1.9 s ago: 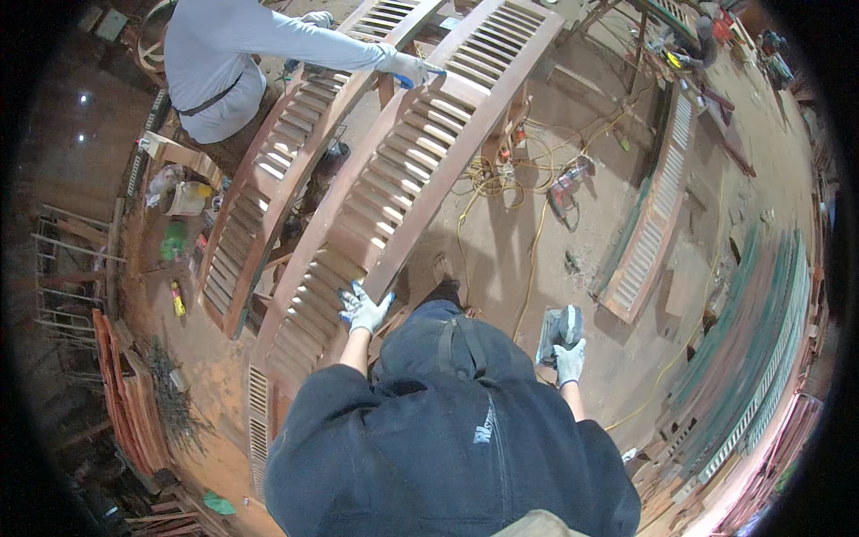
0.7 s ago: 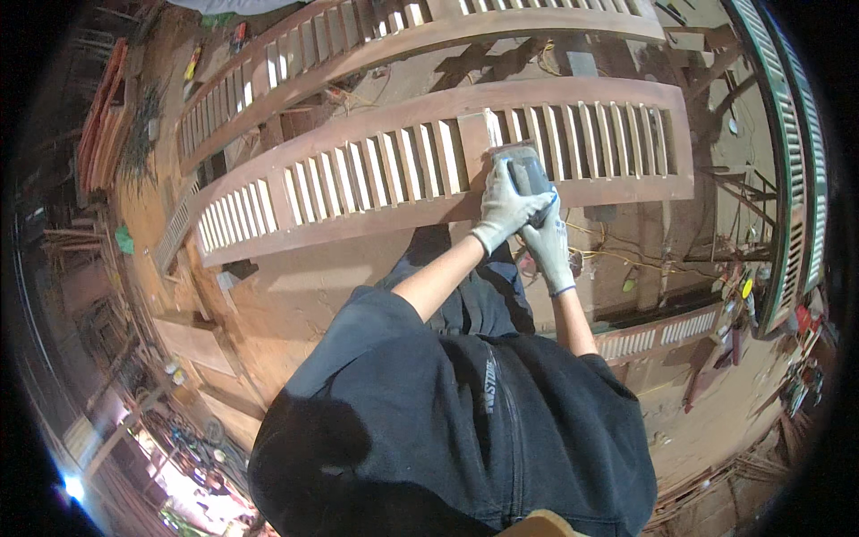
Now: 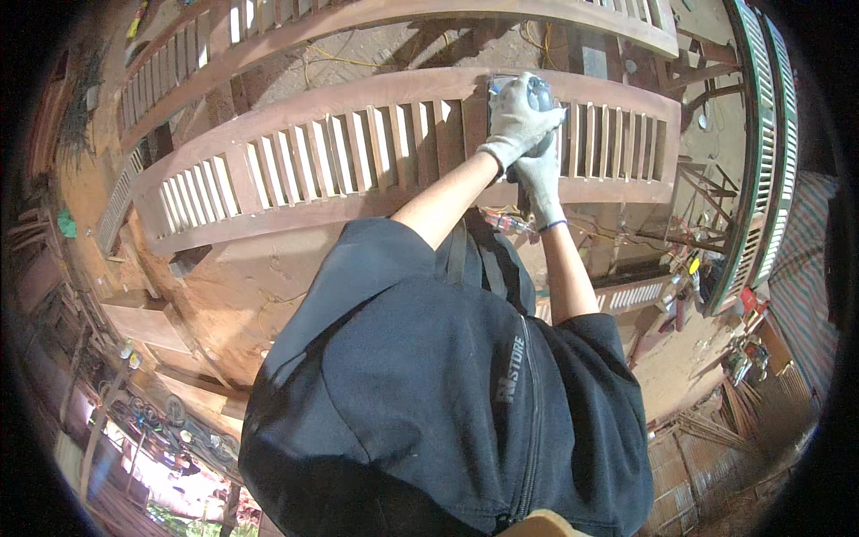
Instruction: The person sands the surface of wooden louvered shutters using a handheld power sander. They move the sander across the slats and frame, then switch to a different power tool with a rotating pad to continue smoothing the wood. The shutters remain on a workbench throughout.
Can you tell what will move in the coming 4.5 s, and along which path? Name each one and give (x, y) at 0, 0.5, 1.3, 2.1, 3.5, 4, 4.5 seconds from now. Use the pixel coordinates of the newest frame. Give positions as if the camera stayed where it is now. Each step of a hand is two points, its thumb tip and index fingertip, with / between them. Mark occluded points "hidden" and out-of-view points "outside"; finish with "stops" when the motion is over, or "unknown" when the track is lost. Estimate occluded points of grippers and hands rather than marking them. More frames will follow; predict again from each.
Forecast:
blue-gray handheld power sander: (532, 110) (531, 128) (539, 151) (532, 137) (531, 137) (528, 132) (530, 127)
left hand: (563, 113)/(534, 78) (567, 129)/(534, 94) (577, 156)/(552, 127) (570, 131)/(544, 103) (572, 131)/(545, 102) (572, 124)/(542, 96) (568, 115)/(540, 92)
right hand: (506, 142)/(547, 115) (518, 160)/(542, 140) (536, 194)/(556, 175) (537, 183)/(553, 174) (535, 176)/(553, 166) (535, 168)/(553, 159) (534, 169)/(555, 154)

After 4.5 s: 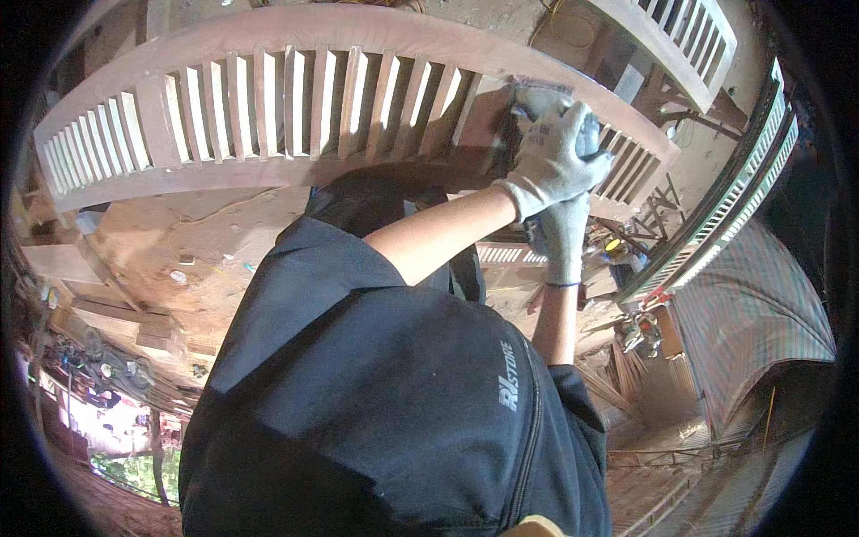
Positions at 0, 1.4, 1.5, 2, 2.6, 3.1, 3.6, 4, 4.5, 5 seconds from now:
blue-gray handheld power sander: (549, 138) (525, 192) (532, 182) (513, 216) (500, 218) (499, 228) (508, 223) (501, 223) (506, 221) (510, 225)
left hand: (602, 157)/(585, 117) (568, 210)/(554, 184) (575, 204)/(562, 174) (556, 243)/(547, 211) (542, 236)/(531, 214) (542, 238)/(534, 222) (543, 226)/(540, 217) (539, 223)/(531, 217) (547, 225)/(537, 219) (544, 228)/(530, 220)
right hand: (532, 182)/(556, 167) (514, 225)/(529, 212) (519, 219)/(533, 210) (501, 248)/(543, 236) (483, 256)/(505, 241) (477, 253)/(502, 237) (483, 252)/(507, 234) (480, 256)/(508, 232) (486, 256)/(522, 225) (484, 257)/(514, 225)

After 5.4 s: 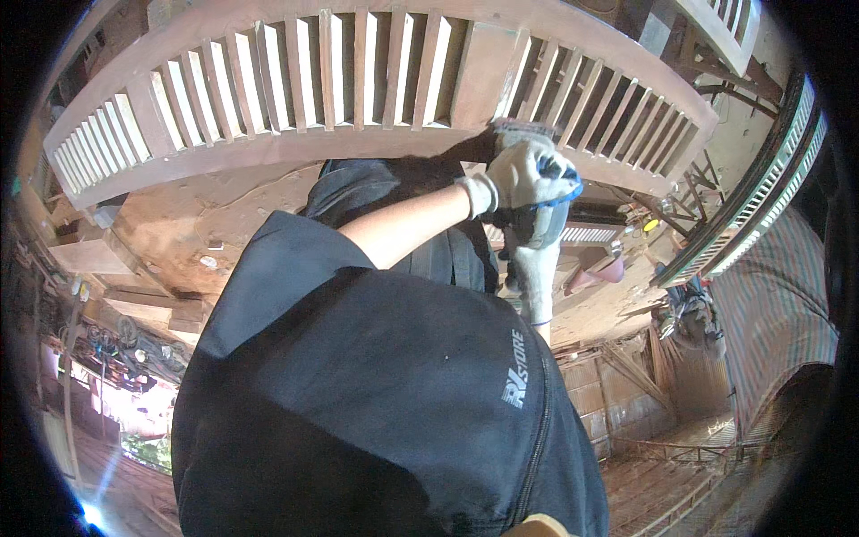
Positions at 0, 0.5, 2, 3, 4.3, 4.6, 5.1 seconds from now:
blue-gray handheld power sander: (536, 191) (519, 202) (532, 178) (535, 177) (517, 203) (524, 200) (525, 193)
left hand: (568, 187)/(562, 181) (555, 200)/(543, 194) (569, 171)/(554, 167) (572, 165)/(555, 165) (548, 184)/(555, 178) (552, 188)/(555, 187) (555, 178)/(559, 174)
right hand: (507, 227)/(532, 206) (497, 236)/(532, 204) (509, 215)/(536, 194) (507, 212)/(542, 181) (505, 223)/(533, 186) (508, 227)/(538, 198) (509, 231)/(536, 202)

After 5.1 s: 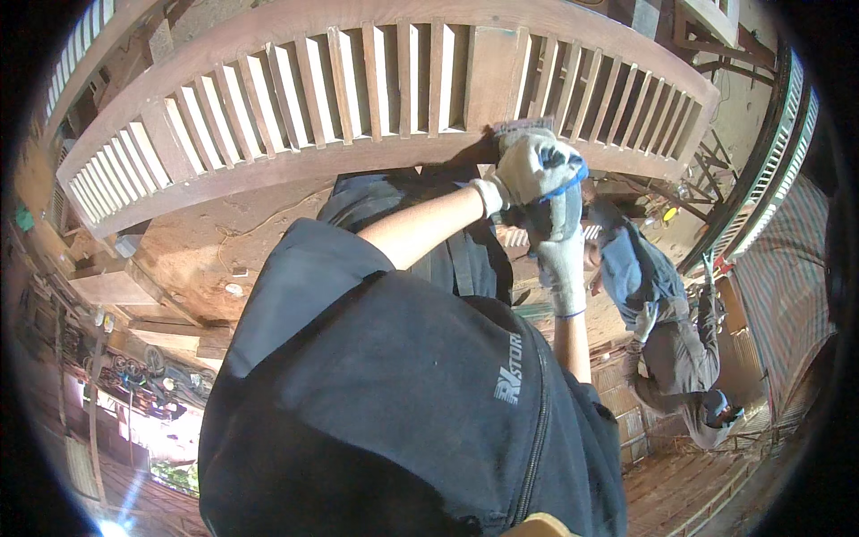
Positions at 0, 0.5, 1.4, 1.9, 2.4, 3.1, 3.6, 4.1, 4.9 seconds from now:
blue-gray handheld power sander: (544, 188) (572, 80) (417, 150) (634, 185) (639, 182) (654, 138) (659, 126) (673, 121) (676, 118)
left hand: (571, 169)/(574, 165) (600, 30)/(606, 38) (364, 113)/(369, 100) (658, 186)/(654, 167) (664, 191)/(658, 174) (691, 151)/(680, 134) (707, 142)/(694, 123) (714, 125)/(699, 107) (717, 126)/(702, 116)
right hand: (532, 229)/(556, 198) (549, 105)/(567, 94) (441, 190)/(452, 138) (609, 210)/(638, 182) (621, 210)/(650, 185) (632, 171)/(654, 149) (639, 159)/(649, 147) (650, 154)/(663, 144) (653, 151)/(664, 136)

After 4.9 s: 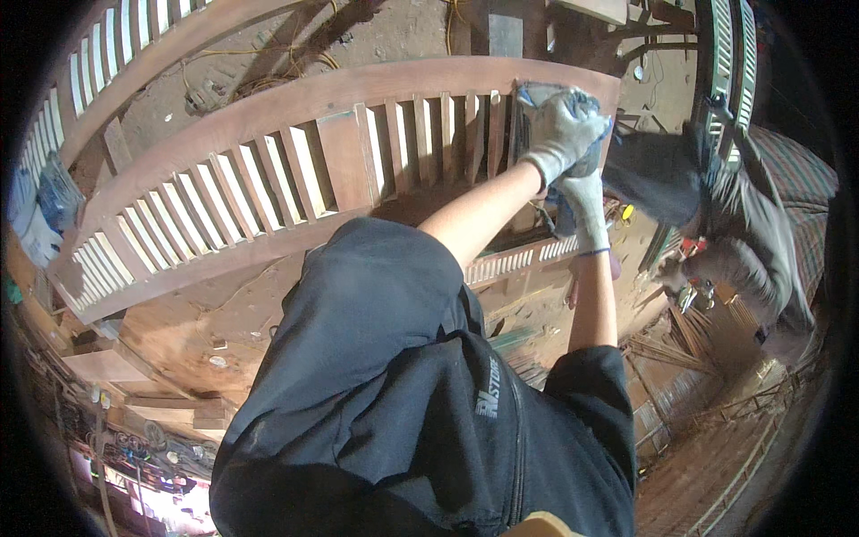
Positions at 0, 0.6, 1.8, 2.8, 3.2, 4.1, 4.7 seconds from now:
blue-gray handheld power sander: (561, 130) (532, 176) (541, 135) (432, 128) (536, 185) (594, 212) (590, 207)
left hand: (605, 123)/(586, 118) (585, 172)/(570, 159) (593, 129)/(573, 118) (442, 107)/(432, 88) (546, 174)/(540, 154) (614, 214)/(609, 201) (605, 209)/(603, 197)
right hand: (545, 172)/(558, 151) (523, 212)/(543, 189) (535, 182)/(549, 153) (429, 178)/(464, 124) (520, 220)/(549, 183) (579, 239)/(599, 211) (576, 238)/(600, 203)

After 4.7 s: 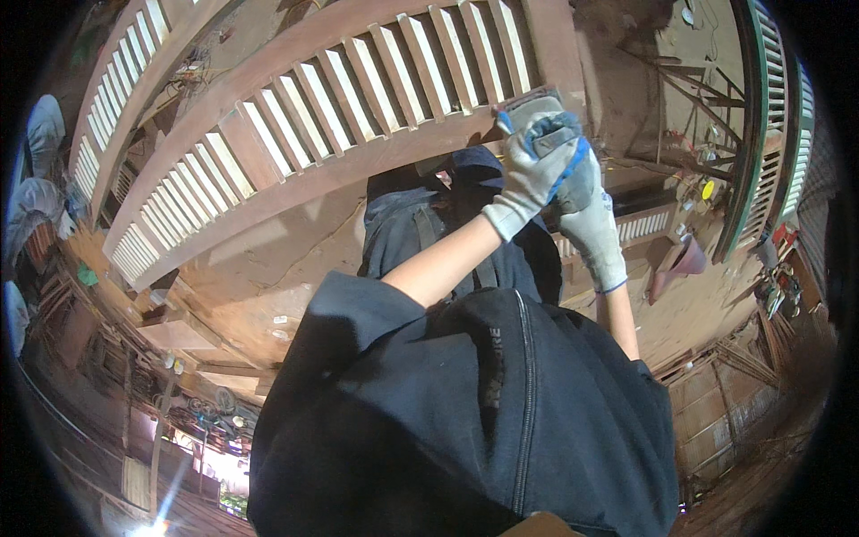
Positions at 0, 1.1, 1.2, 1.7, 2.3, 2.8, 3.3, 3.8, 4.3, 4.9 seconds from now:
blue-gray handheld power sander: (554, 148) (514, 131) (515, 130) (528, 147) (521, 88) (474, 20) (472, 21) (467, 79) (263, 207) (216, 228)
left hand: (571, 145)/(565, 128) (528, 132)/(521, 114) (527, 131)/(520, 113) (553, 140)/(541, 126) (550, 81)/(535, 62) outside outside (477, 54)/(461, 43) (249, 204)/(240, 202) (200, 220)/(198, 218)
right hand: (548, 199)/(583, 142) (525, 188)/(544, 134) (523, 186)/(549, 126) (534, 195)/(552, 139) (522, 148)/(549, 93) (486, 83)/(501, 36) (488, 72)/(499, 22) (493, 120)/(498, 72) (293, 218)/(268, 167) (241, 240)/(217, 202)

